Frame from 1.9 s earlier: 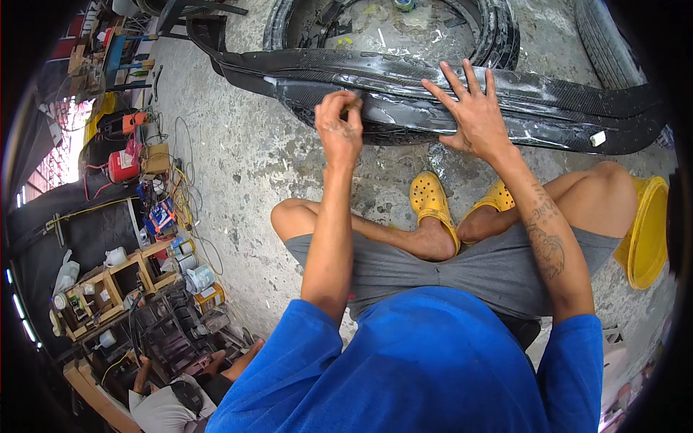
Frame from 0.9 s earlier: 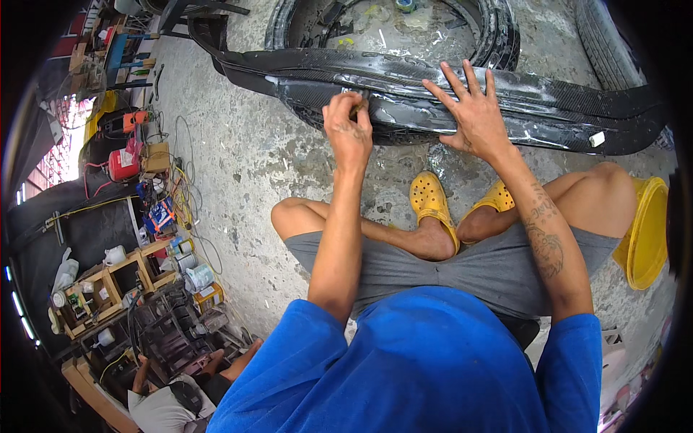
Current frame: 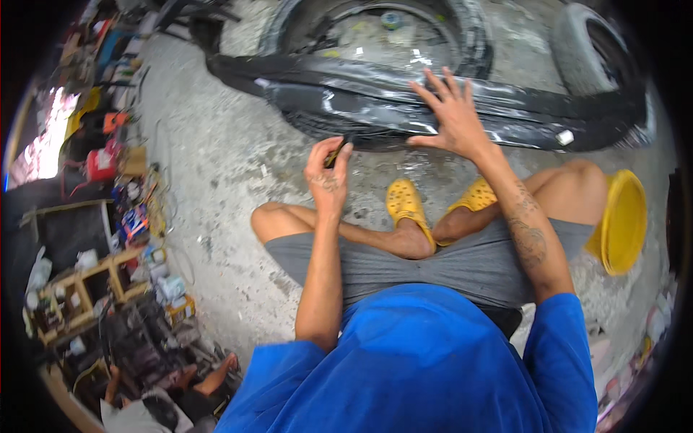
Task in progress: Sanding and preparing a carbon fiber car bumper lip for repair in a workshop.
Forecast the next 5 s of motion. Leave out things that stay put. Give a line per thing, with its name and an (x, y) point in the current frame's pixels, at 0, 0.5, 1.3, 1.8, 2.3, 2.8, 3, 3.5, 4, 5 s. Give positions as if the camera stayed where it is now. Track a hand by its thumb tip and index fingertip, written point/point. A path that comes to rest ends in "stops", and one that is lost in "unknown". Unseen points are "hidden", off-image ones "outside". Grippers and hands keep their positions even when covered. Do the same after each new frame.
yellow sanding block wrapped in dark sandpaper: (336, 153) (504, 135) (509, 126) stops
blue sponge: hidden hidden (632, 194) (403, 84) (343, 132) (375, 115) (380, 122) (346, 128) (330, 131) (288, 94)
left hand: (349, 146)/(343, 142) (498, 136)/(505, 128) (444, 150)/(439, 119) (413, 86)/(397, 77) (326, 115)/(343, 118) (378, 119)/(364, 109) (390, 121)/(377, 119) (355, 130)/(343, 126) (331, 119)/(328, 117) (291, 93)/(283, 101)
right hand: (416, 138)/(409, 83) (623, 175)/(636, 171) (625, 198)/(628, 202) (414, 97)/(416, 79) (427, 131)/(421, 78) (426, 148)/(407, 83) (429, 150)/(404, 83) unknown

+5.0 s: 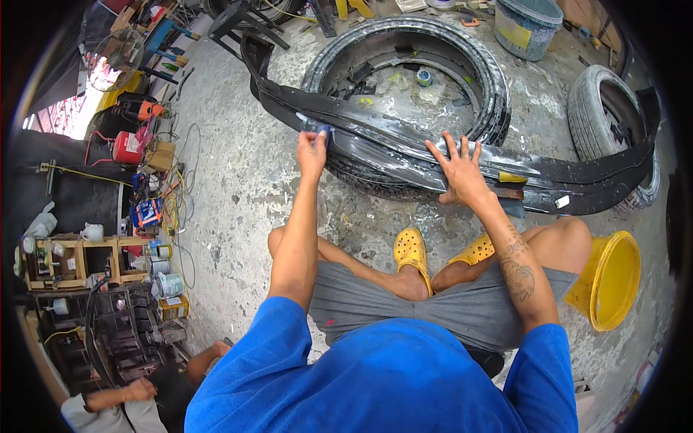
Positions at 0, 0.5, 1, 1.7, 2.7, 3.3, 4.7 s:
blue sponge: (323, 133) (384, 167) (411, 173) (335, 135) (341, 138) (303, 120) (378, 149)
left hand: (326, 132)/(318, 138) (383, 165)/(379, 166) (411, 173)/(401, 170) (337, 134)/(327, 140) (339, 138)/(331, 143) (309, 119)/(298, 125) (371, 146)/(365, 149)

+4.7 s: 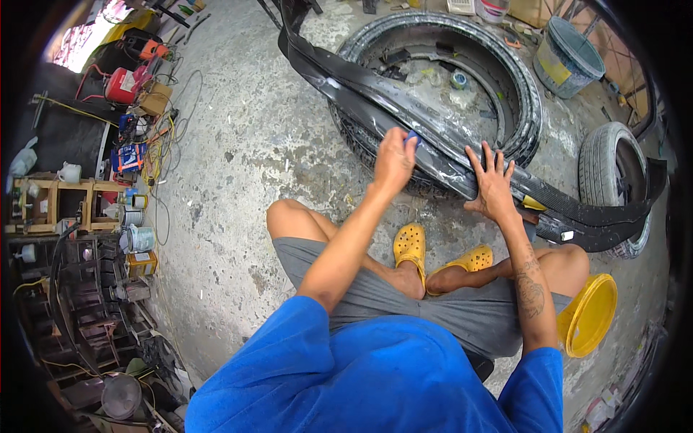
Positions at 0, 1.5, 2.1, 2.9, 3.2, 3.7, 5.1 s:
yellow sanding block wrapped in dark sandpaper: (531, 213) (531, 213) (531, 213) (531, 213) (526, 221) (530, 218) (553, 130)
blue sponge: (412, 139) (359, 101) (425, 208) (549, 258) (614, 301) hidden hidden
left hand: (406, 134)/(398, 135) (364, 103)/(359, 106) (428, 207)/(425, 200) (501, 241)/(532, 194) (513, 229)/(542, 211) (524, 223)/(532, 216) (555, 138)/(544, 126)
right hand: (470, 209)/(468, 147) (466, 208)/(465, 147) (461, 212)/(473, 150) (558, 254)/(558, 252) (610, 297)/(613, 297) (585, 294)/(585, 294) (565, 139)/(558, 136)

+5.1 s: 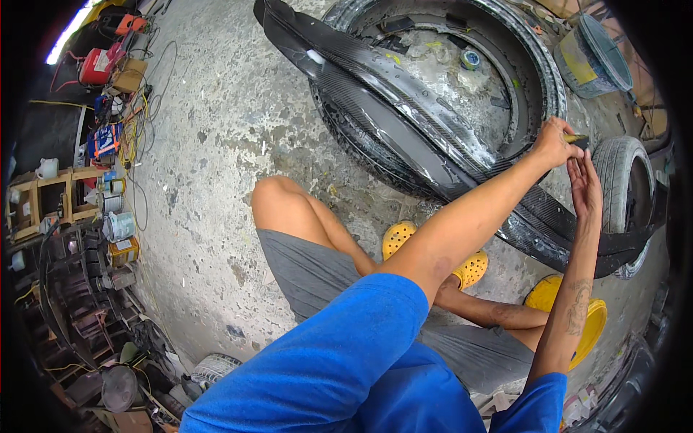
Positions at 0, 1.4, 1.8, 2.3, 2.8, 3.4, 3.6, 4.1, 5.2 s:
yellow sanding block wrapped in dark sandpaper: (577, 142) (220, 180) (240, 138) (356, 153) (370, 163) (371, 163) (357, 133) (366, 136) (382, 148)
left hand: (578, 152)/(567, 135) (224, 181)/(223, 183) (245, 142)/(238, 141) (352, 160)/(356, 141) (363, 161)/(372, 142) (361, 158)/(366, 141) (357, 139)/(358, 127) (370, 137)/(363, 130) (377, 144)/(371, 137)
right hand: (587, 154)/(579, 146) (460, 137)/(476, 162) (458, 138)/(476, 164) (460, 137)/(473, 163) (459, 135)/(473, 163) (457, 135)/(474, 164) (456, 136)/(473, 164) (455, 136)/(472, 161) (454, 135)/(472, 156)

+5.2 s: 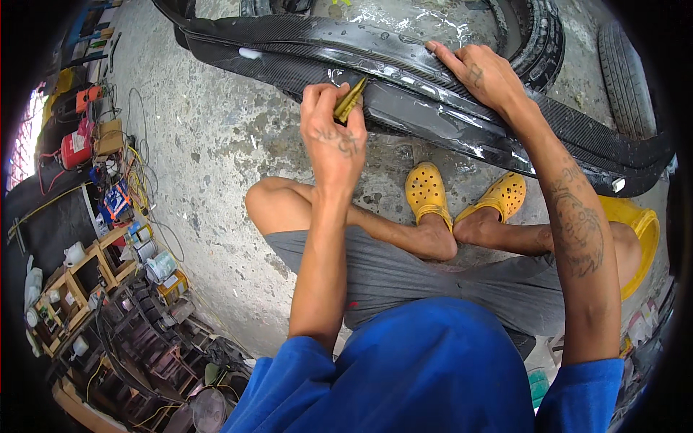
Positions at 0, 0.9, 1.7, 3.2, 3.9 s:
yellow sanding block wrapped in dark sandpaper: (350, 99) (367, 101) (377, 112) (394, 119) (405, 122)
left hand: (346, 95)/(336, 91) (369, 107)/(362, 96) (378, 113)/(372, 102) (391, 126)/(391, 112) (400, 136)/(402, 108)

